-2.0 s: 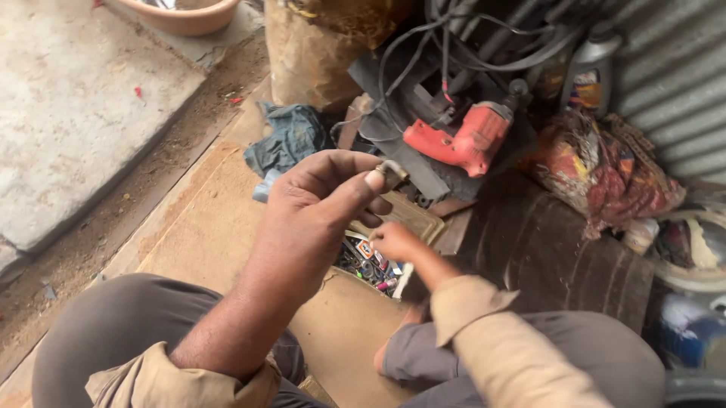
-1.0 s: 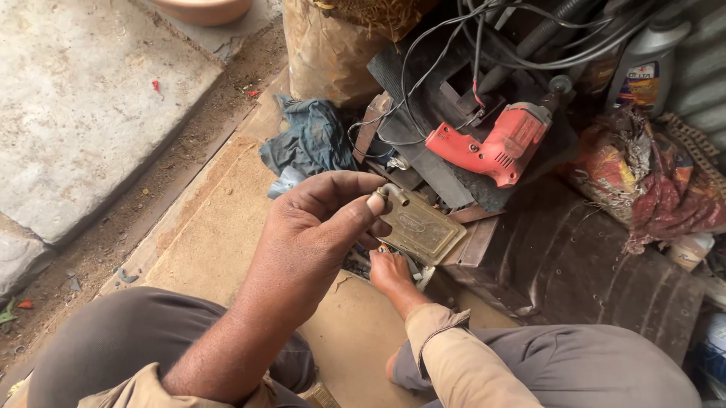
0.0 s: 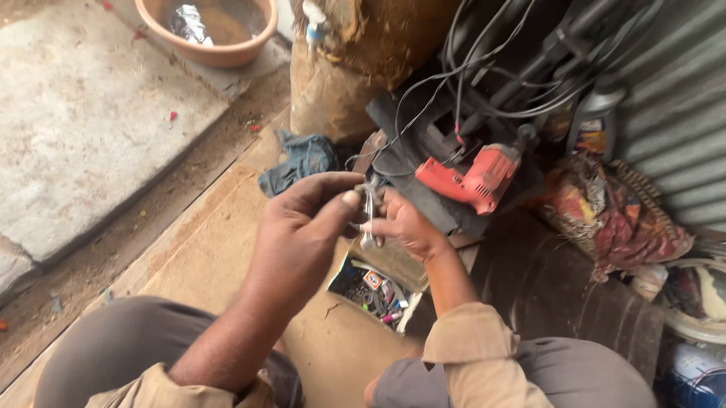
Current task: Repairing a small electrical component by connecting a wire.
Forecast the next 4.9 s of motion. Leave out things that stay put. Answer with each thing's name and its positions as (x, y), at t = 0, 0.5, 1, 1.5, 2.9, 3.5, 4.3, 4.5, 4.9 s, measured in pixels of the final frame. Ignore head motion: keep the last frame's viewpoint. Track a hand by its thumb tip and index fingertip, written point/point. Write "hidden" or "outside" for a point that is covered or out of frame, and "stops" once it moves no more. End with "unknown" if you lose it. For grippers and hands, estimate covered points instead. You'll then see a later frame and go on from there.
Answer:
bent metal valve stem: (365, 193) (362, 201) (372, 221) (368, 218) (376, 198) (375, 192) (378, 194) (378, 196) hidden
small steel open-ended spanner: (369, 218) (433, 162) (418, 181) (418, 182) hidden hidden hidden hidden hidden
left hand: (353, 196)/(363, 182) (350, 198)/(365, 179) (360, 216)/(376, 188) (357, 211)/(378, 201) (358, 193)/(366, 185) (357, 188)/(364, 180) (359, 190)/(367, 181) (360, 193)/(368, 185) (361, 184)/(370, 173)
right hand: (366, 228)/(359, 203) (455, 146)/(434, 153) (432, 166)/(411, 171) (435, 167)/(414, 170) (375, 282)/(374, 277) (382, 284)/(384, 286) (366, 294)/(388, 299) (371, 295)/(387, 296) (375, 293)/(383, 289)

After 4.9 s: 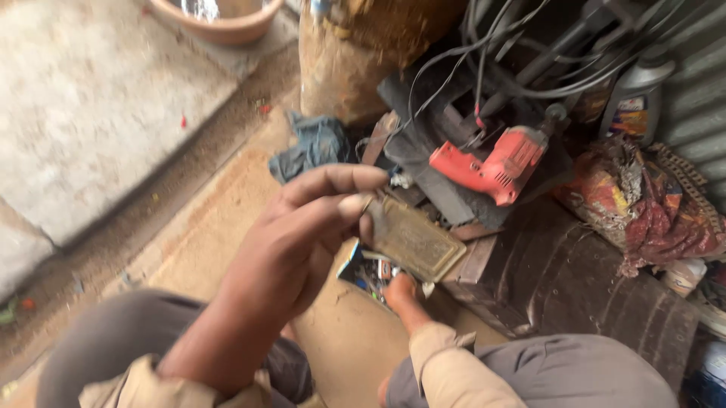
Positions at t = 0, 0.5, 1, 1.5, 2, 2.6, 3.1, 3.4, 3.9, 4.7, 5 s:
bent metal valve stem: hidden hidden hidden hidden (336, 191) (333, 185) (331, 186) (322, 182) (325, 181) (328, 192) hidden
pink thread spool on white tube: hidden hidden hidden hidden hidden hidden hidden hidden hidden (392, 260) (403, 224)
right hand: (380, 288)/(389, 283) (392, 288)/(394, 280) (401, 279)/(400, 275) (396, 274)/(388, 263) (400, 278)/(392, 268) (390, 294)/(404, 287) (384, 279)/(390, 276) (400, 281)/(399, 283) (397, 287)/(396, 281) (392, 250)/(388, 251) (409, 216)/(402, 217)

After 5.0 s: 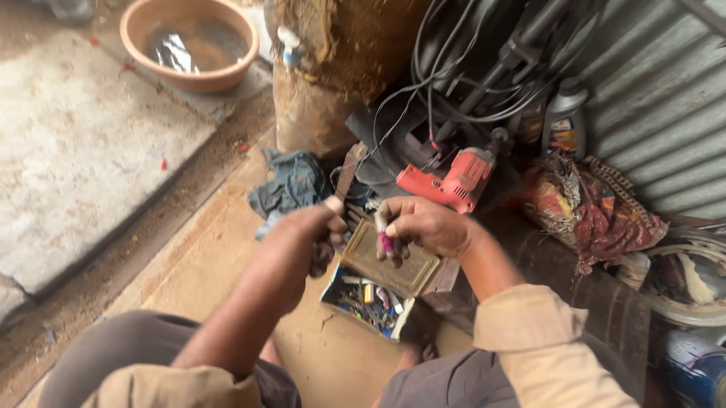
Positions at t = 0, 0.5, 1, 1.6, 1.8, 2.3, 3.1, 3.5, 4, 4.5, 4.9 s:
bent metal valve stem: hidden hidden hidden (350, 231) (358, 236) (362, 244) hidden hidden hidden hidden hidden
pink thread spool on white tube: (386, 239) (356, 237) (351, 234) (360, 251) (359, 261) (362, 273) (356, 248) (353, 241) (370, 258) (349, 218) (347, 226)
left hand: (328, 207)/(338, 228) (340, 222)/(343, 224) (330, 218)/(336, 209) (349, 234)/(353, 223) (353, 237)/(357, 224) (362, 248)/(356, 229) (344, 228)/(345, 223) (334, 219)/(340, 213) (352, 239)/(354, 235) (320, 215)/(325, 210) (324, 219)/(321, 213)
right hand: (390, 232)/(385, 234) (383, 221)/(366, 232) (407, 214)/(394, 210) (378, 245)/(369, 241) (379, 237)/(368, 234) (371, 240)/(368, 243) (398, 215)/(392, 211) (370, 254)/(362, 243) (391, 211)/(384, 211) (352, 251)/(349, 251) (388, 237)/(384, 237)

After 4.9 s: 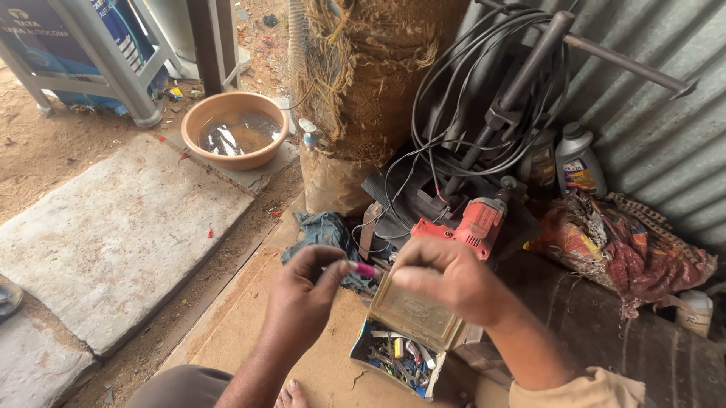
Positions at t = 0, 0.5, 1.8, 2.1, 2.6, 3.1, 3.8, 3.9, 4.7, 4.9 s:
pink thread spool on white tube: (364, 270) (353, 248) (317, 227) (366, 278) (370, 256) (400, 302) (394, 277) (383, 264) (381, 270) (401, 298)
left hand: (343, 264)/(340, 259) (332, 254)/(333, 245) (290, 236)/(291, 227) (345, 270)/(342, 262) (346, 272)/(348, 261) (373, 302)/(372, 291) (364, 281)/(368, 273) (356, 273)/(359, 265) (369, 275)/(366, 265) (384, 298)/(382, 285)
right hand: (399, 280)/(395, 280) (371, 322)/(371, 318) (355, 324)/(353, 313) (406, 283)/(403, 271) (379, 304)/(378, 302) (401, 270)/(396, 270) (405, 268)/(402, 265) (393, 289)/(392, 282) (423, 293)/(420, 283) (441, 272)/(442, 265)

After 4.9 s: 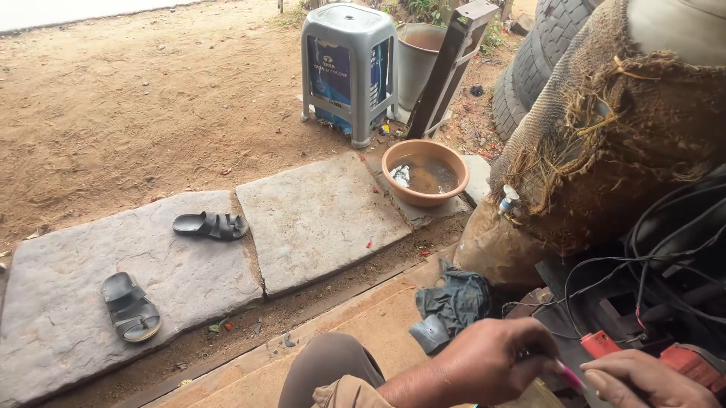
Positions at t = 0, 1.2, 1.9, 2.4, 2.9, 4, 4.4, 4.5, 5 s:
pink thread spool on white tube: (569, 376) (589, 394) (575, 378) (569, 372) (557, 368) (551, 367) (549, 363) (546, 363) (545, 370)
left hand: (551, 366)/(550, 354) (560, 381)/(565, 367) (548, 372)/(560, 359) (561, 365)/(564, 343) (552, 352)/(543, 350) (553, 355)/(552, 340) (555, 354)/(540, 351) (553, 352)/(539, 352) (548, 349)/(540, 347)
right hand: (589, 378)/(590, 371) (597, 373)/(588, 374) (590, 370)/(572, 366) (586, 371)/(568, 363) (572, 369)/(564, 365) (562, 369)/(546, 367) stops

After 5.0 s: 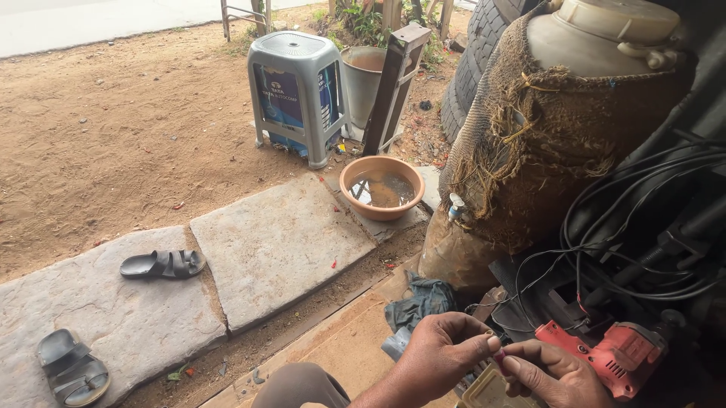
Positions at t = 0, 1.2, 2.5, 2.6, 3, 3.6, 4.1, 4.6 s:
bent metal valve stem: hidden (488, 337) (499, 348) (498, 348) (499, 344) hidden hidden hidden
pink thread spool on white tube: (500, 360) (493, 363) (497, 374) (496, 375) (498, 376) (492, 378) stops
right hand: (516, 357)/(507, 356) (526, 344)/(516, 328) (521, 341)/(514, 330) (520, 341)/(513, 330) (515, 346)/(509, 335) (510, 354)/(499, 343) stops

